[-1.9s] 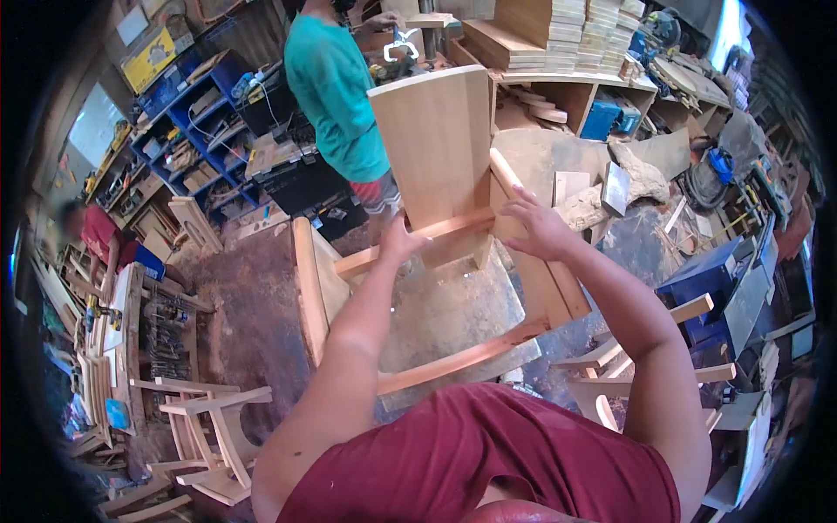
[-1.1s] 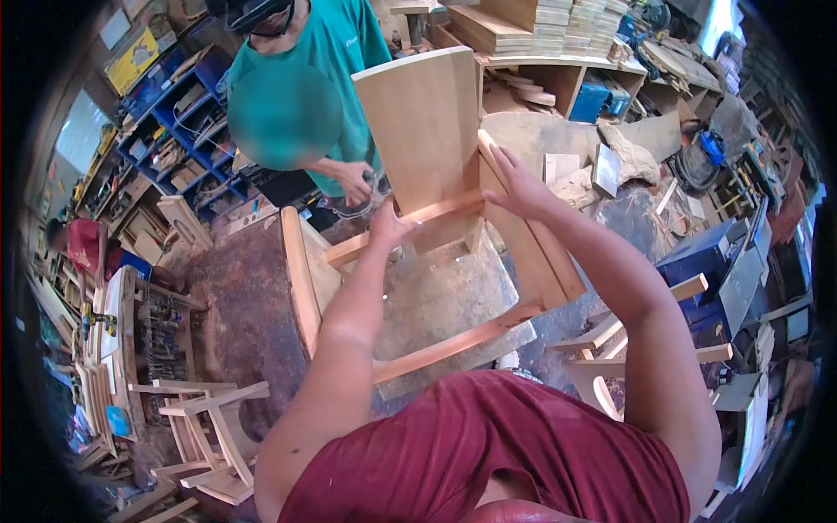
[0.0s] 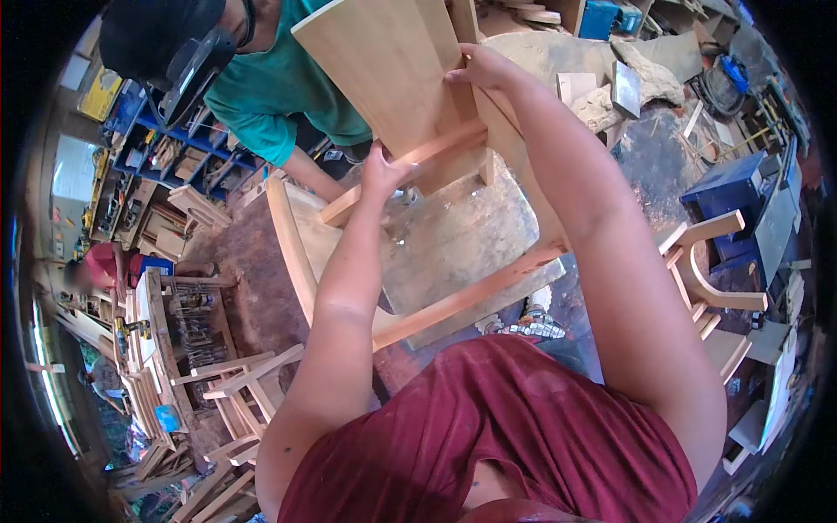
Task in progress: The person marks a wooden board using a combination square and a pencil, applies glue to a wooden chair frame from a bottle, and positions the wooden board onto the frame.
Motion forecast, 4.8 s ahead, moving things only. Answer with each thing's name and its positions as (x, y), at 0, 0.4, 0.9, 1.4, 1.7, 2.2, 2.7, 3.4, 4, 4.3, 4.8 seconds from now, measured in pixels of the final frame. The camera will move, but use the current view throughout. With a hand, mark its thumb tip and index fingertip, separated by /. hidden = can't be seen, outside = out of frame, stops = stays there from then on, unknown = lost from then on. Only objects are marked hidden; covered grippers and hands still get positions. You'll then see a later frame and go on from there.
left hand: (413, 162)/(388, 138) (414, 162)/(389, 139) (413, 160)/(389, 143) (411, 162)/(386, 142) (414, 162)/(388, 138) (411, 161)/(387, 139) (407, 155)/(387, 137) (383, 101)/(375, 121) (389, 101)/(375, 120) (392, 99)/(380, 115) (398, 107)/(384, 109)

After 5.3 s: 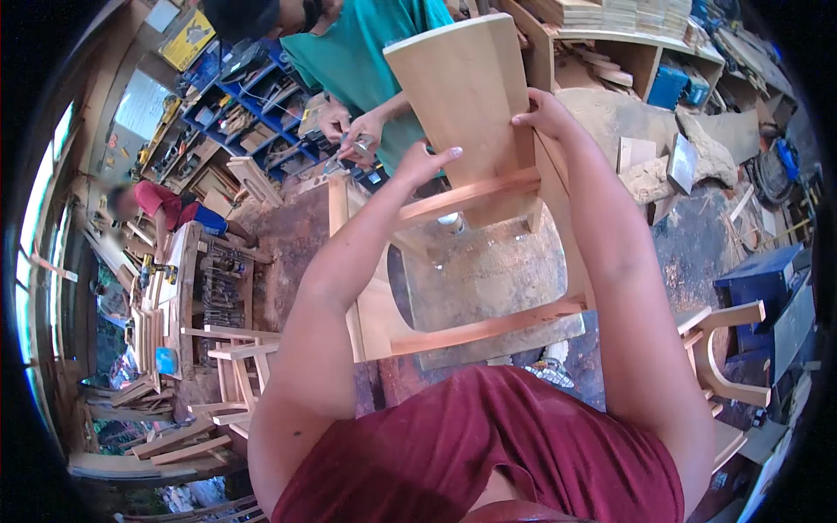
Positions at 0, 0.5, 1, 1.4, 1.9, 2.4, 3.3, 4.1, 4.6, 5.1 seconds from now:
left hand: (459, 148)/(444, 142) (457, 151)/(443, 143) (459, 153)/(443, 137) (458, 153)/(445, 139) (456, 155)/(441, 140) (452, 156)/(439, 143) (442, 158)/(437, 141) stops

